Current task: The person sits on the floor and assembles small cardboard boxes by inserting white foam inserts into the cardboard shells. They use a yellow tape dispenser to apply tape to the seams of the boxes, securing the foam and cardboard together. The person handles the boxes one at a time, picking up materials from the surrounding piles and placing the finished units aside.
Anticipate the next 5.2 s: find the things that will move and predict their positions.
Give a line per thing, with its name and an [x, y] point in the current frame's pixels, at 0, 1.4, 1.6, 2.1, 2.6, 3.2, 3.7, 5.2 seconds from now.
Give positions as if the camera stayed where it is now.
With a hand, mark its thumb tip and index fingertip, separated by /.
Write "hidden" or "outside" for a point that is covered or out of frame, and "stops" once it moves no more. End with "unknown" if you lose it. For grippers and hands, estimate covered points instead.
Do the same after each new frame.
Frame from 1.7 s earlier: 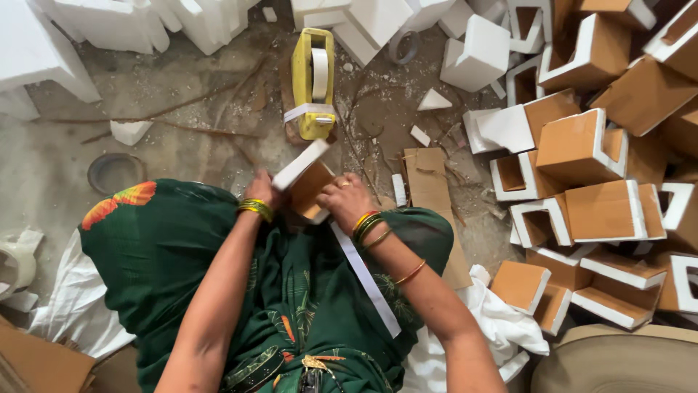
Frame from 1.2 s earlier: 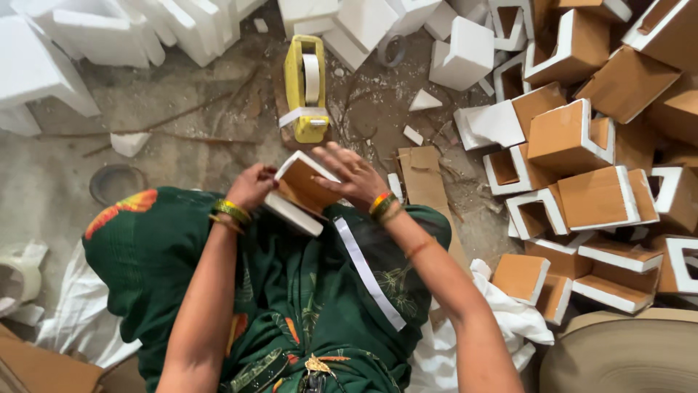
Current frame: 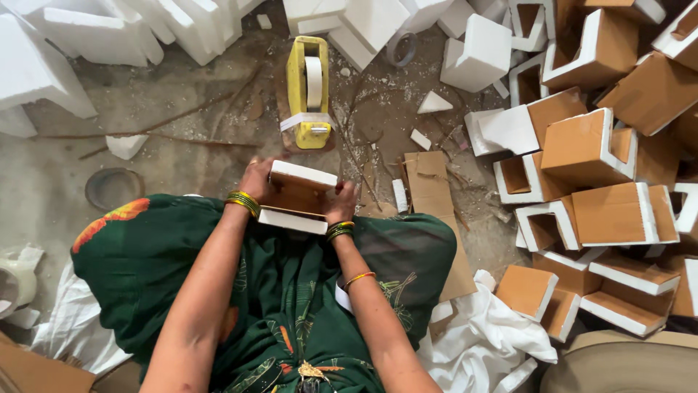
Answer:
U-shaped white foam insert with brown lining: [298, 198] [307, 184] [306, 180] [307, 183] [303, 197] [305, 203] [410, 192] [464, 213]
brown cardboard strip: hidden hidden hidden hidden outside [6, 382] [143, 254] [335, 186]
left hand: [280, 186]/[278, 161] [286, 177]/[278, 153] [286, 180]/[281, 153] [282, 185]/[275, 149] [66, 209]/[33, 208] [128, 216]/[111, 212] [204, 184]/[200, 177] [285, 196]/[279, 180]
right hand: [319, 190]/[338, 189] [286, 222]/[287, 197] [295, 212]/[291, 204] [296, 211]/[291, 203] [296, 227]/[290, 216] [292, 230]/[287, 220] [383, 205]/[409, 200] [437, 217]/[459, 219]

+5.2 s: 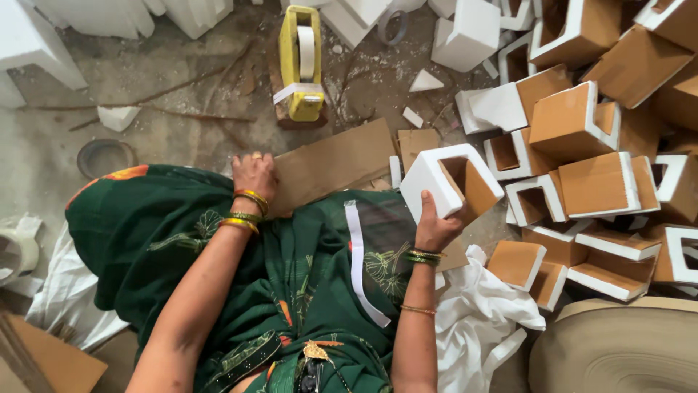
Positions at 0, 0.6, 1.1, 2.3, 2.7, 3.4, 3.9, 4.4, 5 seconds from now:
U-shaped white foam insert with brown lining: [450, 186] [443, 184] [442, 183] [339, 156] [336, 154] [307, 219] [303, 193] [302, 162] [305, 166]
brown cardboard strip: [325, 166] [328, 159] [327, 153] [321, 172] [326, 168] [328, 158] [311, 178] [298, 175] [302, 203]
brown cardboard strip: hidden [343, 171] [328, 155] stops
left hand: [275, 176]/[269, 160] [305, 201]/[279, 145] [275, 191]/[275, 135] [279, 184]/[270, 171] [295, 168]/[291, 169] [301, 156]/[309, 166] [273, 138]/[292, 158] [283, 132]/[301, 122] [298, 132]/[294, 130]
right hand: [425, 190]/[446, 192] [414, 190]/[440, 192] [415, 191]/[436, 192] [305, 163]/[328, 151] [291, 160]/[322, 154] [292, 257]/[285, 233] [298, 235]/[283, 211] [304, 196]/[294, 178] [342, 130]/[342, 120]

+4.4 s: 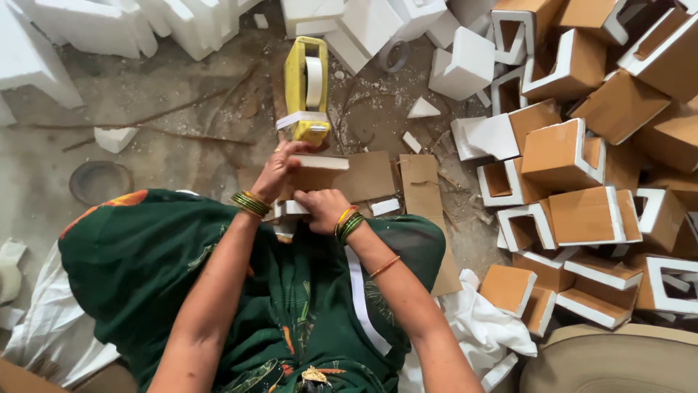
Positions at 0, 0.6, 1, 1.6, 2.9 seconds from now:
brown cardboard strip: [305, 199] [308, 226] [303, 227] [306, 227] [300, 226]
left hand: [295, 158]/[311, 147] [306, 155]/[301, 153] [296, 145]/[300, 147] [293, 144]/[298, 148] [289, 142]/[290, 144]
right hand: [309, 219]/[300, 201] [351, 156]/[350, 145] [331, 158]/[337, 136] [328, 169]/[340, 154] [326, 171]/[328, 144]

